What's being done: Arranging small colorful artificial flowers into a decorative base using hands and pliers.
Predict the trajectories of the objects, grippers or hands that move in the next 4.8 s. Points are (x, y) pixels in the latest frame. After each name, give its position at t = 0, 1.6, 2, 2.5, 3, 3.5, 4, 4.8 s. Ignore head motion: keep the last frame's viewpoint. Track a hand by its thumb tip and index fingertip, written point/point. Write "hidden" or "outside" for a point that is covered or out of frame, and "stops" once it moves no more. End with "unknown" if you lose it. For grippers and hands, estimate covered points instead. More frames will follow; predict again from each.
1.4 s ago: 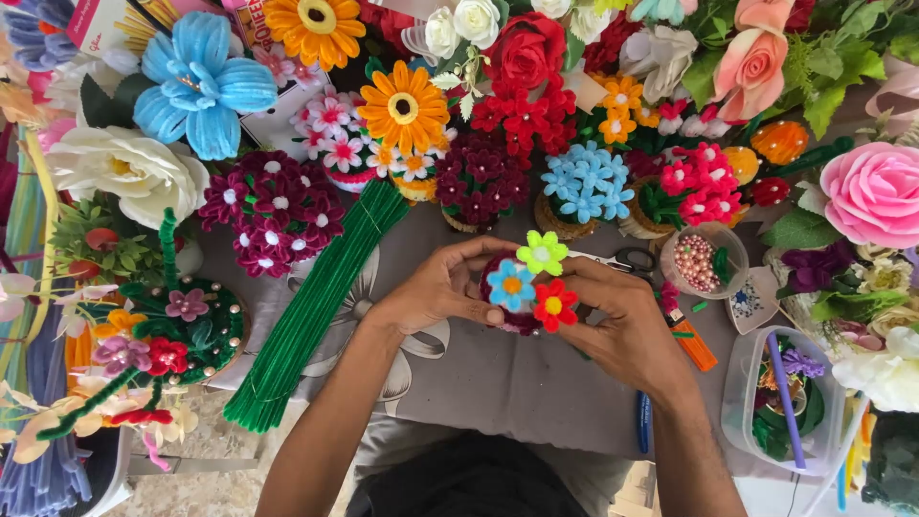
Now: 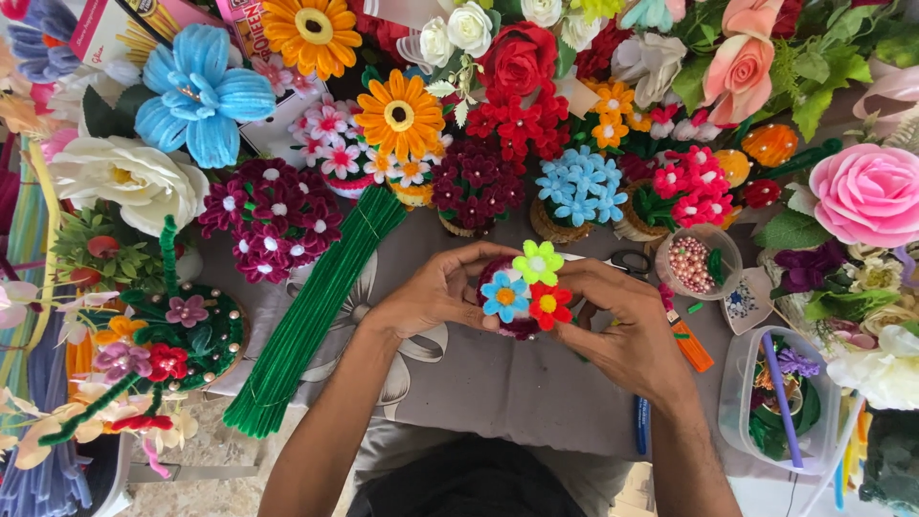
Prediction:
yellow pipe-cleaner flower with stem: hidden (623, 331) (623, 331) (623, 331) (626, 327) (666, 311) (648, 292) (607, 298)
left hand: (501, 328)/(520, 250) (481, 318)/(494, 248) (482, 314)/(498, 248) (489, 315)/(508, 255) stops
right hand: (541, 317)/(542, 294) outside (645, 380)/(652, 361) (668, 346)/(669, 340) (673, 353)/(675, 340) (642, 345)/(649, 321) (582, 321)/(589, 301) (583, 337)/(585, 336)

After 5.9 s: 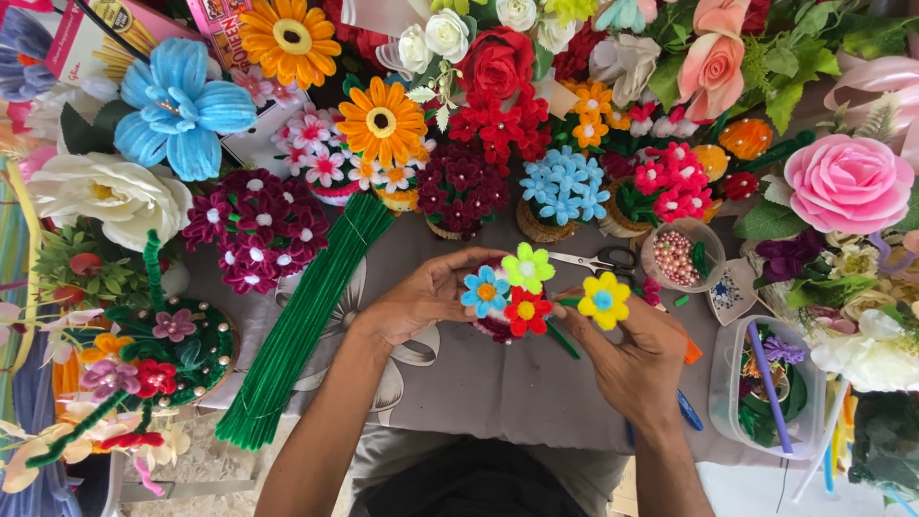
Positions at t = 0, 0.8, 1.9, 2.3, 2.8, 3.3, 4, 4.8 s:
small maroon pot with blue, lime and red flowers: (510, 293) (505, 296) (497, 278) stops
yellow pipe-cleaner flower with stem: (603, 300) (571, 295) (550, 298) (543, 299) (546, 298) (545, 302) stops
left hand: (482, 315)/(505, 259) (471, 288)/(498, 261) (466, 257)/(500, 274) (472, 256)/(504, 274) stops
right hand: (563, 317)/(571, 295) (537, 305)/(542, 285) (524, 300)/(530, 285) (527, 304)/(533, 287) (523, 306)/(528, 291) (529, 311)/(533, 291) (522, 306)/(525, 288) (525, 309)/(531, 295)

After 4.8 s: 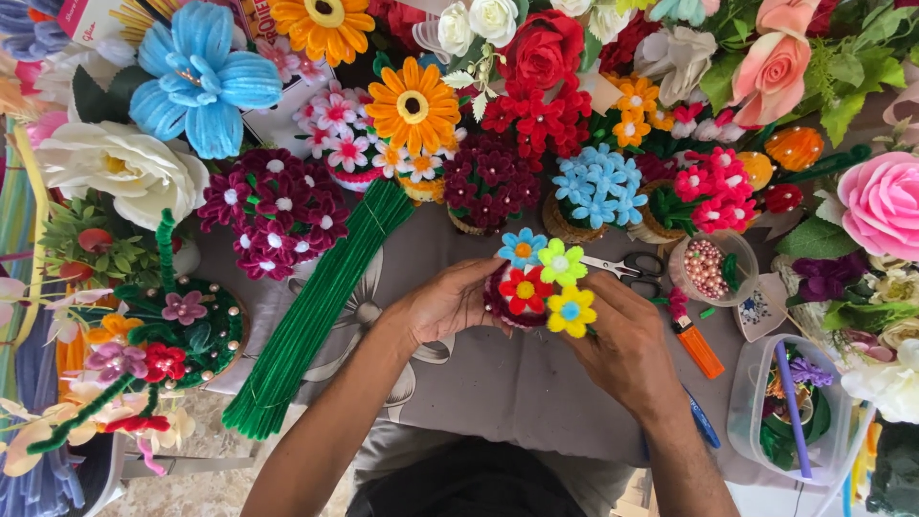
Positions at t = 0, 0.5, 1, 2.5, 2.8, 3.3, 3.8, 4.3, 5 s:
small maroon pot with blue, lime and red flowers: (528, 281) (529, 283) (529, 294) (484, 297) stops
yellow pipe-cleaner flower with stem: (570, 312) (569, 308) (655, 338) (625, 435) (616, 411) (616, 394) hidden hidden hidden
blue-handled cutting pliers: (698, 414) (698, 414) (698, 414) (698, 414) (698, 414) (696, 391) (728, 417) (740, 419) (749, 434)
left hand: (503, 257)/(528, 273) (505, 259)/(531, 273) (498, 266)/(521, 261) (618, 418)/(621, 420) (607, 392)/(607, 396) (609, 373)/(614, 381) (660, 367)/(660, 373) (677, 373)/(676, 376) (685, 383)/(686, 386)
right hand: (554, 317)/(562, 304) (548, 315)/(557, 301) (573, 332)/(577, 322) (675, 424)/(691, 398) (653, 428)/(707, 398) (657, 426)/(706, 402) (701, 442)/(678, 405) (702, 436)/(686, 425) (704, 437)/(686, 453)

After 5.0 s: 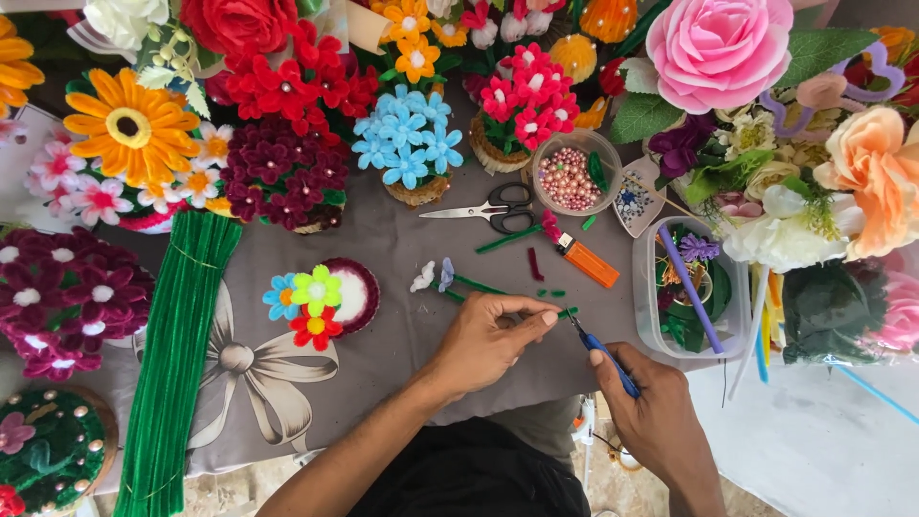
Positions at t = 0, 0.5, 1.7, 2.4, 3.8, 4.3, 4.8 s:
magenta pipe-cleaner flower with stem: (550, 225) (550, 225) (550, 225) (497, 217) (510, 278) (497, 274) (474, 237)
left hand: (552, 315)/(563, 314) (558, 315)/(567, 314) (508, 255)/(517, 245) (527, 246)/(524, 239) (548, 287)/(542, 276) (534, 276)/(545, 284) (524, 296)/(524, 284)
right hand: (595, 357)/(590, 375) (592, 357)/(605, 390) (609, 338)/(585, 291) (603, 345)/(562, 332) (603, 343)/(577, 348) (607, 338)/(565, 340) (612, 333)/(589, 317)

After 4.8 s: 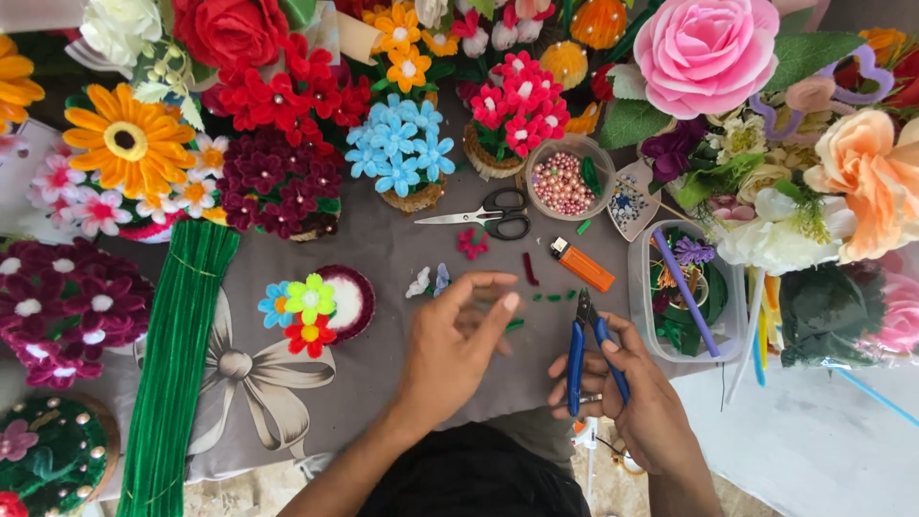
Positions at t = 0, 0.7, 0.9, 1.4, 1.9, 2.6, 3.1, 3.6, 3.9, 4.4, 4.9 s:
blue-handled cutting pliers: (593, 349) (573, 348) (569, 341) (578, 344) (586, 358) (586, 346) (583, 348) (575, 345) (570, 348) (575, 347) (580, 349)
lavender pipe-cleaner flower with stem: (442, 279) (489, 301) (505, 309) (510, 313) (514, 318) (475, 293) stops
white pipe-cleaner flower with stem: (418, 283) (418, 283) (418, 283) (418, 283) (418, 283) (418, 283) (415, 291) (414, 297) (475, 311) (522, 300) (511, 309)
left hand: (513, 301)/(515, 289) (484, 295)/(504, 279) (531, 300)/(541, 284) (545, 309)/(558, 299) (549, 315)/(563, 306) (476, 317)/(497, 301) (456, 338)/(475, 323) (437, 341)/(445, 354) (440, 335)/(474, 314) (522, 312)/(537, 299) (528, 314)/(548, 301)
right hand: (604, 336)/(583, 321) (579, 352)/(552, 322) (571, 355)/(552, 318) (577, 358)/(559, 331) (577, 355)/(569, 384) (594, 348)/(591, 289) (592, 352)/(583, 299) (583, 353)/(563, 319) (574, 358)/(547, 330) (568, 361)/(554, 329) (572, 360)/(559, 330)

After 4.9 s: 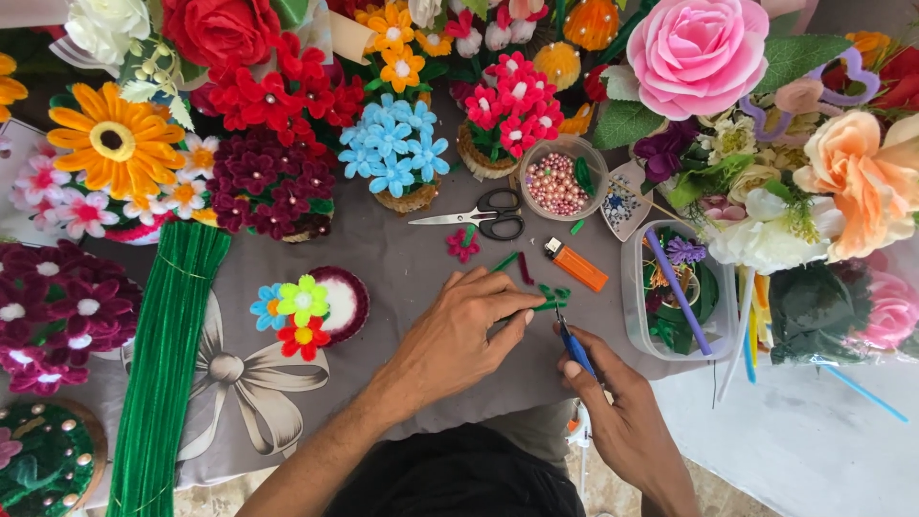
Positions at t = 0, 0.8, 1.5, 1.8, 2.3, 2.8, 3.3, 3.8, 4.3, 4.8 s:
small maroon pot with blue, lime and red flowers: (316, 307) (316, 307) (316, 307) (316, 307) (316, 307) (316, 307) (316, 307) (316, 307) (314, 316) (281, 326)
blue-handled cutting pliers: (577, 350) (581, 351) (577, 352) (525, 356) (430, 390) stops
lavender pipe-cleaner flower with stem: (501, 264) (501, 264) (501, 264) (501, 264) (501, 264) (501, 264) (501, 264) (501, 264) (501, 264) (447, 303)
white pipe-cleaner flower with stem: (517, 314) (512, 321) (488, 312) (410, 400) (347, 499) (317, 506) (322, 484) (333, 308) stops
left hand: (525, 316)/(545, 303) (531, 320)/(554, 304) (518, 307)/(530, 284) (491, 360)/(494, 354) (430, 424)/(439, 413) (391, 429)/(376, 423) (346, 428)/(373, 434) (340, 367)/(258, 285) (340, 345)/(291, 277) (318, 353)/(247, 285)
right hand: (569, 361)/(556, 331) (575, 358)/(552, 356) (572, 350)/(583, 311) (554, 345)/(563, 300) (540, 355)/(563, 292) (481, 415)/(472, 381) (426, 431)/(421, 410) (415, 339)/(414, 319) (491, 297)/(481, 279) (485, 283)/(479, 271)

